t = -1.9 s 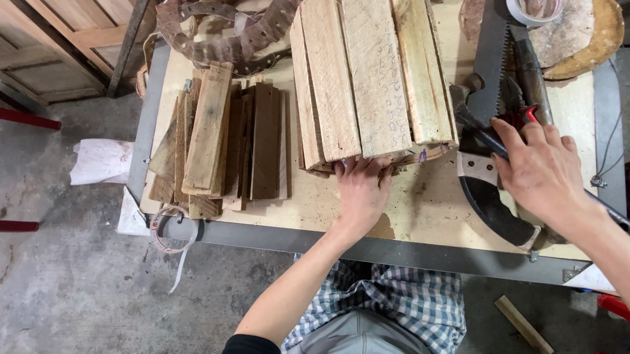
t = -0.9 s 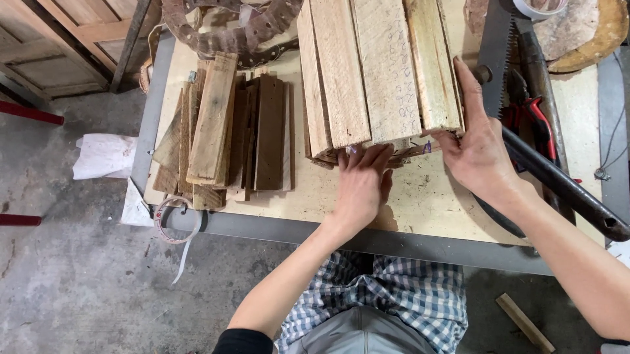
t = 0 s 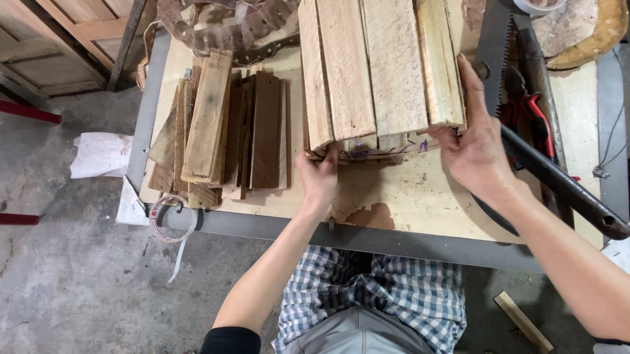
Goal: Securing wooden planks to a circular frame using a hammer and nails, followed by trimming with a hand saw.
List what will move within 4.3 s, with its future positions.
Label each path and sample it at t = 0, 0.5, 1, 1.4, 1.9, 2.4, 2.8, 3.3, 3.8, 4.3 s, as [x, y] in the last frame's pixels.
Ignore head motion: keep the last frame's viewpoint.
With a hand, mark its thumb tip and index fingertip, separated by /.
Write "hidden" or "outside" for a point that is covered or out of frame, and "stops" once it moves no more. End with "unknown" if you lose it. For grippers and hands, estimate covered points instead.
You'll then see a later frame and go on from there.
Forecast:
wooden plank cylinder on circular frame: [379, 69] [376, 71] [385, 71] [389, 69] [370, 64] [363, 61] [367, 54] [370, 49] stops
claw hammer with dark handle: [537, 162] [537, 162] [537, 162] [537, 162] [537, 162] [500, 139] [504, 124] [464, 114] [443, 119] [443, 127]
left hand: [336, 152]/[322, 146] [325, 139]/[318, 142] [339, 142]/[335, 143] [337, 139]/[331, 129] [316, 120]/[317, 116] [313, 113]/[315, 121] [313, 117]/[316, 113] [313, 116]/[316, 115] [311, 117]/[309, 118] [311, 119]/[311, 113]
right hand: [438, 139]/[467, 56] [418, 135]/[466, 62] [408, 169]/[440, 125] [410, 166]/[439, 124] [391, 182]/[410, 138] [483, 147]/[509, 124] [499, 135]/[514, 121] [454, 127]/[456, 112] [439, 131]/[442, 111] [438, 138]/[453, 129]

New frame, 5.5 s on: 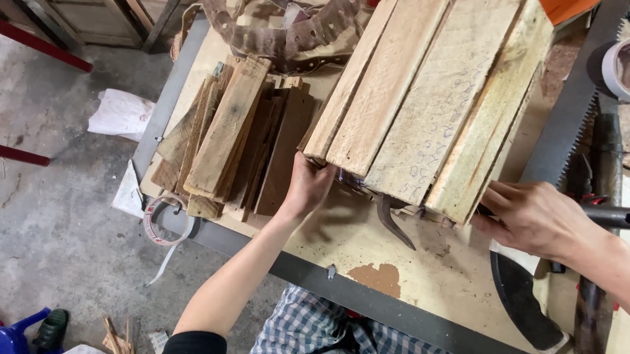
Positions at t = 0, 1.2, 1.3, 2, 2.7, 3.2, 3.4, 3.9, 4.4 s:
claw hammer with dark handle: [484, 208] [484, 210] [491, 206] [485, 217] [500, 205] [497, 212] [494, 212] [501, 210] [489, 213]
left hand: [331, 165]/[326, 177] [341, 157]/[341, 134] [334, 162]/[330, 176] [340, 159]/[337, 162] [336, 160]/[324, 153] [334, 160]/[330, 172] [334, 161]/[332, 165] [333, 162]/[327, 174] [333, 166]/[322, 177]
right hand: [476, 218]/[499, 220] [470, 220]/[482, 209] [478, 217]/[492, 195] [469, 231]/[499, 228] [483, 224]/[490, 182] [486, 230]/[484, 192] [482, 225]/[497, 209] [483, 224]/[495, 206] [474, 225]/[491, 215]

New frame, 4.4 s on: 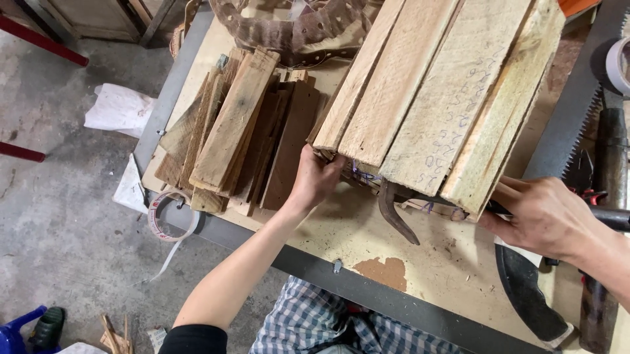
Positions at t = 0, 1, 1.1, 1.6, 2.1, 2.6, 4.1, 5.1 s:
wooden plank cylinder on circular frame: [439, 100] [438, 103] [439, 103] [435, 101] [429, 102] [428, 107] [431, 115] [423, 103]
claw hammer with dark handle: [495, 207] [500, 200] [508, 195] [516, 198] [547, 212] [539, 203] [562, 252] [547, 214]
left hand: [340, 159]/[329, 170] [345, 156]/[342, 169] [345, 155]/[340, 168] [345, 152]/[352, 154] [349, 151]/[354, 154] [352, 152]/[356, 156] [349, 156]/[351, 145] [345, 153]/[343, 166]
right hand: [480, 219]/[497, 209] [484, 217]/[514, 214] [493, 206]/[516, 204] [508, 210]/[515, 179] [539, 221]/[551, 211] [526, 212]/[555, 202] [399, 209]/[403, 202] [530, 217]/[564, 212]

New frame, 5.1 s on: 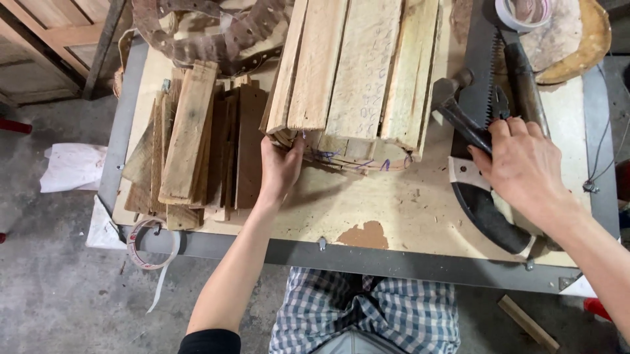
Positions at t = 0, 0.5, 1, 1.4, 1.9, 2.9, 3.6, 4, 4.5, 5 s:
wooden plank cylinder on circular frame: [354, 74] [361, 64] [367, 62] [375, 65] [379, 63] [384, 64] [383, 65] [378, 63] [376, 72] [376, 75]
claw hammer with dark handle: [482, 142] [495, 128] [446, 150] [452, 146] [456, 144] [460, 152] [458, 147] [461, 134] [468, 141] [488, 130]
left hand: [300, 137]/[301, 148] [303, 136]/[309, 135] [306, 136]/[311, 139] [305, 142]/[294, 134] [307, 137]/[290, 97] [309, 141]/[285, 107] [310, 141]/[288, 104] [307, 139]/[290, 100] [313, 144]/[288, 104] [312, 142]/[285, 106]
right hand: [471, 149]/[496, 136] [490, 144]/[500, 120] [438, 162]/[453, 156] [446, 159]/[461, 152] [448, 149]/[472, 153] [466, 149]/[482, 160] [458, 153]/[485, 156] [456, 150]/[453, 131] [463, 152]/[464, 124] [488, 140]/[503, 116]

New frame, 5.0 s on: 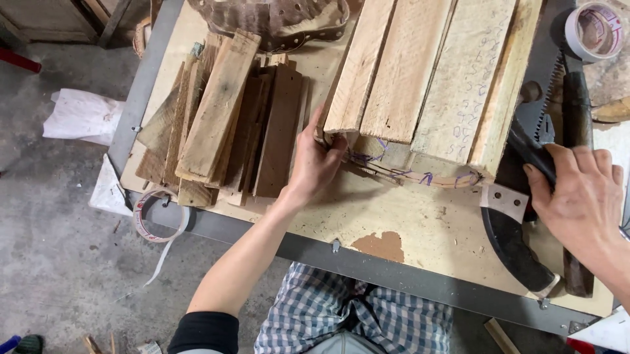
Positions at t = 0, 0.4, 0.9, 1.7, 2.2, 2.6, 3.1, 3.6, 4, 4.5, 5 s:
wooden plank cylinder on circular frame: [429, 81] [430, 84] [427, 92] [430, 92] [429, 93] [431, 94] [426, 92] [428, 94] [422, 91] [424, 80] [428, 76]
claw hammer with dark handle: [541, 163] [552, 189] [552, 189] [552, 189] [552, 189] [552, 189] [552, 189] [552, 189] [546, 172] [556, 167] [503, 178]
left hand: [344, 139]/[323, 96] [344, 142]/[325, 96] [342, 141]/[336, 106] [343, 142]/[338, 103] [340, 146]/[333, 105] [342, 146]/[336, 105] [341, 145]/[336, 103] [344, 140]/[331, 99] [338, 138]/[342, 147] [340, 139]/[326, 102] [343, 137]/[328, 98]
right hand: [529, 170]/[551, 148] [544, 186]/[557, 171] [417, 181]/[411, 177] [408, 174]/[407, 177] [398, 179]/[396, 179] [397, 183]/[394, 182] [402, 183]/[388, 169] [525, 219]/[523, 208] [521, 178]/[559, 170] [540, 173]/[551, 165] [484, 195]/[500, 176]

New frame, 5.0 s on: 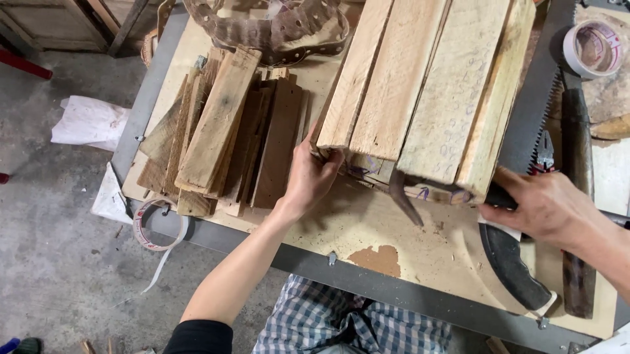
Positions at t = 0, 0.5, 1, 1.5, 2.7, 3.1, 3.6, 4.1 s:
claw hammer with dark handle: [500, 196] [498, 187] [498, 182] [498, 187] [508, 181] [506, 182] stops
left hand: [341, 151]/[327, 112] [340, 155]/[324, 107] [338, 158]/[328, 112] [332, 161]/[324, 113] [340, 163]/[318, 120] stops
right hand: [483, 211]/[500, 192] [478, 207]/[505, 188] [483, 193]/[501, 197] [501, 193]/[514, 202] [491, 206]/[519, 188] [488, 207]/[535, 198] [504, 185]/[529, 199] [509, 179]/[479, 192]

